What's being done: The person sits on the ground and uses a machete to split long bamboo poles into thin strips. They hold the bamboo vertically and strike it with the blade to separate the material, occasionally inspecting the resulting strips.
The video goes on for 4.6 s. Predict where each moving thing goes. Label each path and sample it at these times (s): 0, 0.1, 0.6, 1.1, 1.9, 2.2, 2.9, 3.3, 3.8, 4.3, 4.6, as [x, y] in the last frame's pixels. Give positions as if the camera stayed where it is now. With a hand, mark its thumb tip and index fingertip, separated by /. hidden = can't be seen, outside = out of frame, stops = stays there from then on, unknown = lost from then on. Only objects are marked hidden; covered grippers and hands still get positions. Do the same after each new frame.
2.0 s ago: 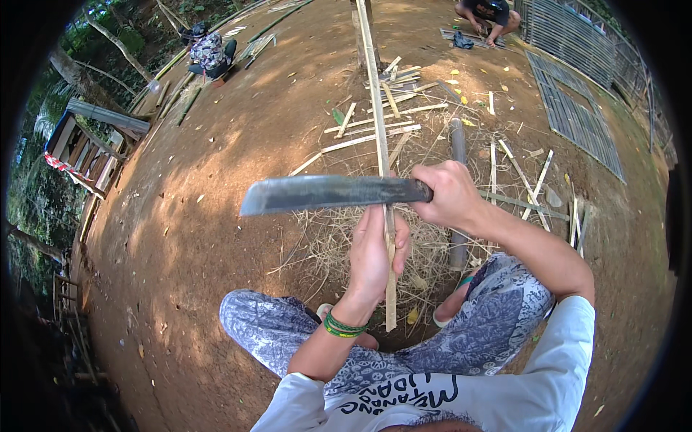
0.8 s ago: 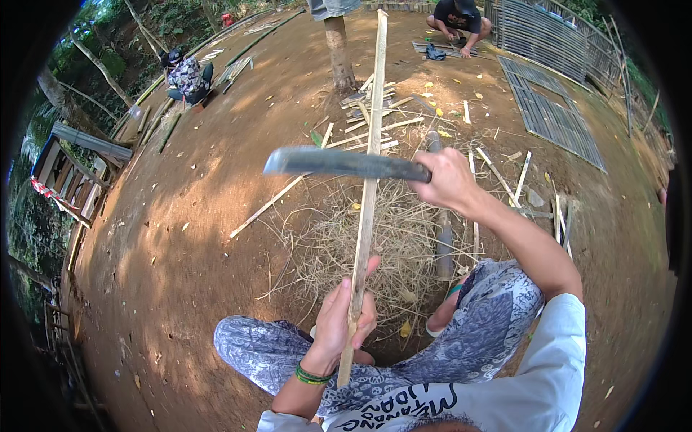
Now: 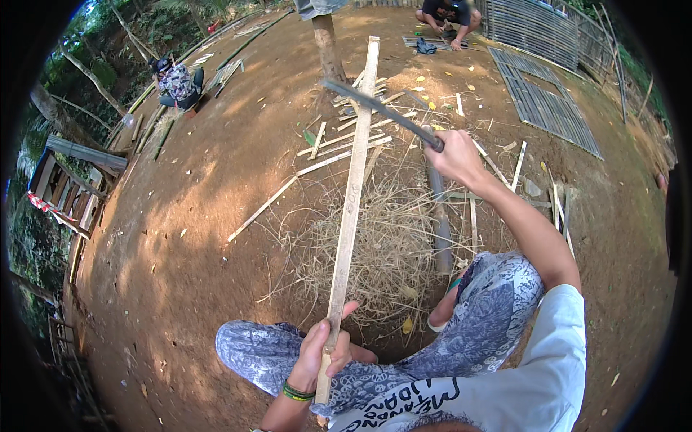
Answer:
machete with reddish handle: [398, 119] [421, 105] [359, 252] [365, 206] [435, 94] [386, 112] [473, 85] [537, 109] [497, 102] [470, 101] [459, 100]
long thin bamboo strip: [351, 205] [352, 204] [342, 197] [329, 205] [364, 223] [389, 221] [382, 258] [421, 280] [391, 259] [391, 264] [386, 264]
left hand: [323, 318]/[352, 301] [321, 321]/[351, 304] [333, 285]/[362, 283] [323, 310]/[349, 321] [335, 339]/[358, 347] [349, 339]/[366, 342] [328, 377]/[339, 384] [327, 392]/[328, 407] [321, 386]/[322, 382] [327, 400]/[323, 380] [339, 351]/[337, 329]
right hand: [432, 158]/[437, 161] [439, 149]/[445, 156] [400, 231]/[400, 223] [413, 191]/[413, 183] [428, 138]/[432, 149] [399, 156]/[413, 147] [461, 120]/[464, 132] [512, 112]/[511, 122] [481, 120]/[476, 131] [448, 139]/[452, 134] [434, 136]/[439, 130]

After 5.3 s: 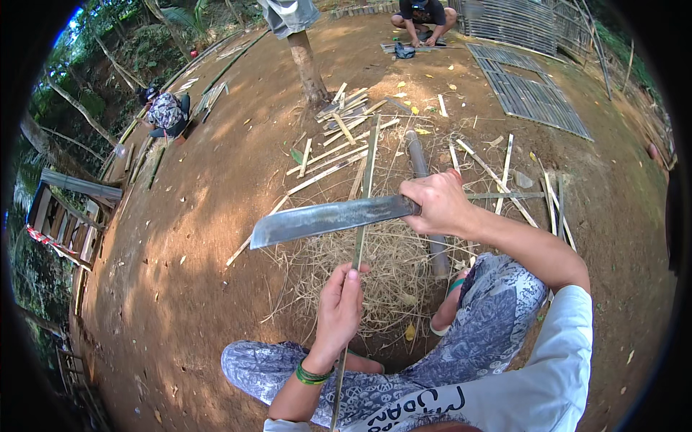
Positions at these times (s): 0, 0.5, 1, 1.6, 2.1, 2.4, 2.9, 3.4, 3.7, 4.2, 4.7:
machete with reddish handle: [357, 213] [397, 144] [435, 99] [403, 112] [372, 154] [366, 166] [354, 237] [366, 198] [358, 247] [367, 208] [368, 193]
long thin bamboo strip: [356, 270] [348, 280] [350, 295] [362, 286] [329, 282] [325, 283] [338, 285] [346, 288] [353, 286] [358, 287] [354, 293]
left hand: [355, 274]/[368, 271] [343, 298]/[351, 303] [344, 316]/[354, 325] [364, 303]/[366, 308] [331, 285]/[339, 292] [318, 285]/[338, 291] [334, 291]/[350, 302] [346, 292]/[359, 303] [352, 293]/[363, 308] [359, 292]/[366, 308] [358, 295]/[364, 311]
right hand: [408, 204]/[411, 200] [433, 167]/[437, 172] [446, 142]/[452, 151] [394, 165]/[397, 170] [391, 201]/[398, 207] [389, 199]/[406, 201] [399, 213]/[398, 206] [408, 201]/[412, 197] [399, 219]/[397, 213] [412, 207]/[415, 206] [410, 201]/[410, 196]

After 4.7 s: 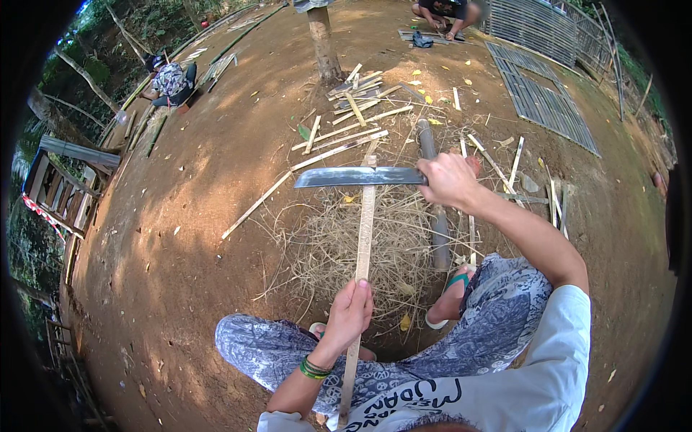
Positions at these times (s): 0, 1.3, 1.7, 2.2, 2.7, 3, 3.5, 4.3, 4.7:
machete with reddish handle: [384, 176] [382, 205] [384, 178] [407, 144] [358, 244] [374, 158] [360, 205] [427, 112] [435, 114]
long thin bamboo strip: [361, 279] [356, 276] [368, 281] [350, 281] [347, 271] [353, 276] [347, 274] [346, 282] [316, 260]
left hand: [365, 281]/[370, 298] [355, 281]/[362, 300] [367, 285]/[371, 302] [346, 287]/[353, 305] [342, 266]/[354, 287] [345, 284]/[355, 308] [339, 264]/[349, 293] [346, 287]/[346, 310] [331, 271]/[311, 269]
right hand: [426, 189]/[426, 185] [428, 204]/[429, 200] [424, 185]/[424, 181] [445, 173]/[448, 175] [399, 228]/[398, 218] [420, 170]/[425, 172] [409, 204]/[415, 202] [425, 144]/[427, 162] [426, 153]/[428, 153]

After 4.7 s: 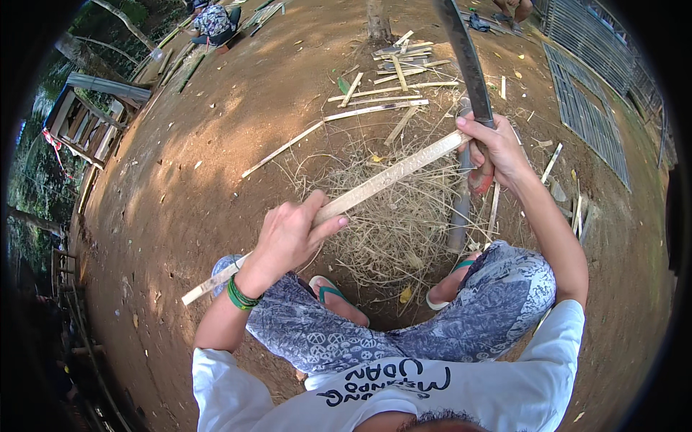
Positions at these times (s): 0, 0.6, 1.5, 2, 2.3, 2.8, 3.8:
machete with reddish handle: [476, 86] [519, 103] [571, 192] [565, 354] [576, 351] [523, 293] [507, 274]
long thin bamboo strip: [330, 212] [334, 101] [430, 50] [573, 261] [591, 258] [564, 265] [564, 265]
left hand: [341, 219]/[321, 214] [290, 140]/[304, 125] [429, 40]/[448, 57] [371, 138]/[380, 154] [311, 133]/[324, 144] [335, 176]/[337, 182] [358, 169]/[354, 175]
right hand: [460, 121]/[462, 123] [500, 113]/[499, 120] [557, 196]/[554, 194] [559, 335]/[559, 336] [571, 335]/[568, 336] [509, 316]/[513, 317] [481, 261]/[489, 263]

